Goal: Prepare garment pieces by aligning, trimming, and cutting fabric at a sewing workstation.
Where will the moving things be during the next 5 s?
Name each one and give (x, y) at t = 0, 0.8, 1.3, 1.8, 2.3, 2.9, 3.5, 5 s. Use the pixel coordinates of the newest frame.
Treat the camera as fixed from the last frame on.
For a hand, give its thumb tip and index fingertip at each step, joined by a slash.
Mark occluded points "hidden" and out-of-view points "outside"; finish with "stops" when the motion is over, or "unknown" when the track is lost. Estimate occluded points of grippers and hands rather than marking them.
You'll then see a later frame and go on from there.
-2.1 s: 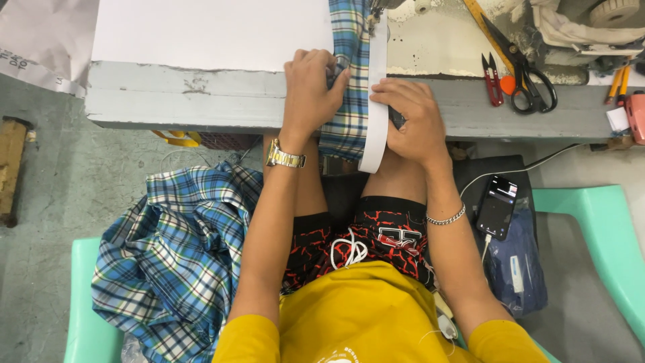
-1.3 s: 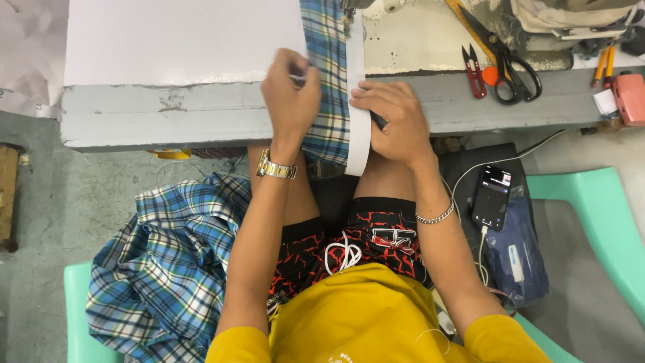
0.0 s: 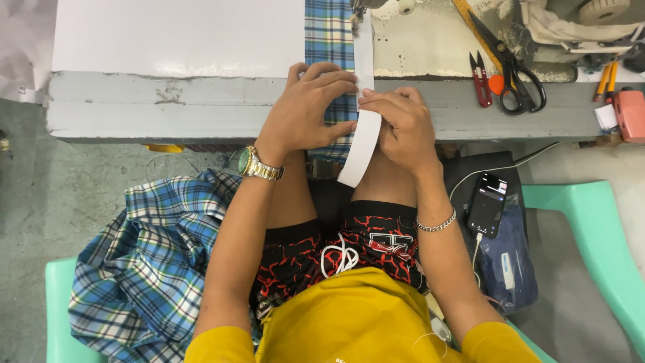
left hand: (358, 126)/(355, 93) (354, 120)/(357, 93) (364, 127)/(358, 83) (366, 128)/(354, 87) (362, 132)/(355, 93) (362, 131)/(354, 94) (364, 129)/(356, 92) (369, 138)/(358, 84)

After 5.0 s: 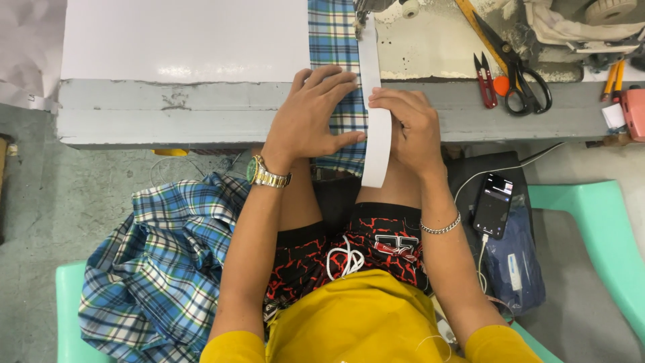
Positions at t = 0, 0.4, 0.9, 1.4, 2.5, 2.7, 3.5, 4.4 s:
left hand: (368, 139)/(356, 84) (367, 138)/(355, 85) (365, 139)/(355, 89) (365, 137)/(357, 91) (359, 134)/(356, 94) (358, 134)/(355, 94) (359, 134)/(357, 97) (355, 135)/(361, 99)
right hand: (376, 110)/(369, 106) (374, 110)/(368, 108) (379, 105)/(364, 110) (382, 101)/(362, 111) (372, 112)/(359, 114) (370, 112)/(360, 112) (371, 111)/(359, 116) (372, 105)/(359, 110)

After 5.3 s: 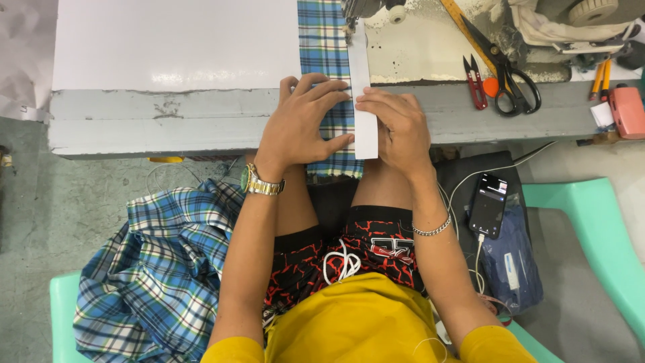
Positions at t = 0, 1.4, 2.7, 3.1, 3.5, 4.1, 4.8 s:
white interfacing strip: (362, 88) (358, 86) (359, 80) (359, 77) (359, 74) stops

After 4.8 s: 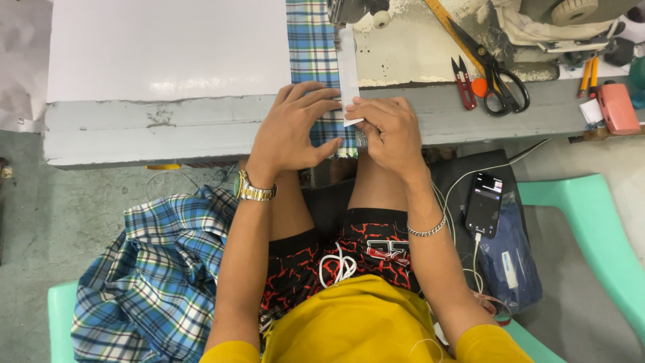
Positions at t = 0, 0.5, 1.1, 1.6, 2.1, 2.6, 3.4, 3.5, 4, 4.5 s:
blue plaid fabric strip: (315, 73) (315, 68) (315, 64) (315, 64) (315, 63) (314, 61) (314, 56) (314, 56) (313, 41) (324, 44)
white interfacing strip: (349, 75) (348, 70) (349, 67) (348, 69) (349, 68) (348, 65) (347, 62) (347, 62) (347, 52) (353, 60)
left hand: (341, 143)/(340, 108) (338, 142)/(340, 105) (332, 124)/(336, 100) (329, 125)/(338, 101) (327, 125)/(342, 99) (327, 124)/(341, 110) (322, 122)/(335, 110) (323, 122)/(334, 110) (330, 75)/(334, 81) (346, 88)/(337, 52)
right hand: (351, 117)/(345, 122) (351, 110)/(342, 111) (363, 101)/(348, 100) (361, 103)/(347, 100) (354, 111)/(346, 103) (344, 110)/(346, 106) (333, 115)/(343, 102) (333, 114)/(343, 99) (337, 101)/(349, 74) (358, 102)/(355, 85)

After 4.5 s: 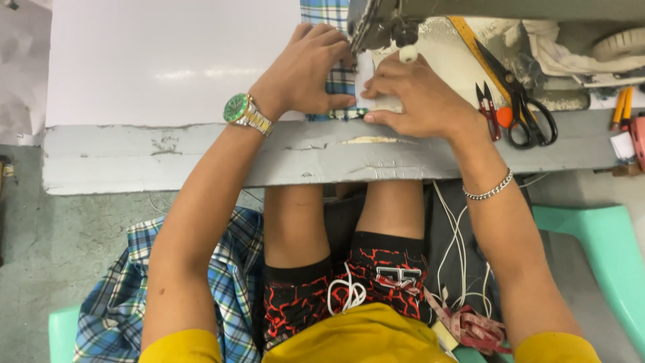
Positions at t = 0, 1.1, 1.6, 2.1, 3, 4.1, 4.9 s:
blue plaid fabric strip: (335, 58) (336, 46) (337, 45) (336, 39) (337, 35) (335, 31) (334, 29)
white interfacing strip: (365, 77) (372, 70) (372, 68) (369, 64) (373, 60) stops
left hand: (356, 105)/(348, 66) (368, 105)/(356, 46) (366, 104)/(358, 50) (358, 87)/(355, 45) (361, 81)/(357, 46) (357, 76)/(355, 46) (355, 74)/(354, 48)
right hand: (368, 120)/(365, 102) (361, 110)/(374, 97) (362, 108)/(370, 91) (361, 107)/(370, 76) (367, 110)/(369, 76) stops

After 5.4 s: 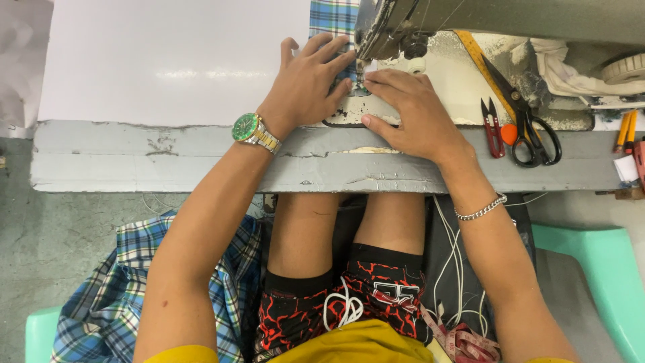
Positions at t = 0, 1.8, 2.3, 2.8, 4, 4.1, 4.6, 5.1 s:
blue plaid fabric strip: (335, 40) (337, 3) (334, 2) (304, 3) outside outside (189, 4) (187, 4)
white interfacing strip: (370, 68) outside outside (335, 6) hidden hidden hidden hidden
red thread snips: (492, 128) (492, 128) (492, 128) (492, 128) (299, 56) (284, 42) (262, 20) (257, 13)
left hand: (349, 80)/(351, 57) (349, 72)/(353, 62) (348, 70)/(354, 52) (326, 52)/(329, 31) (229, 21)/(201, 1) (228, 22)/outside (231, 20)/outside (234, 18)/outside

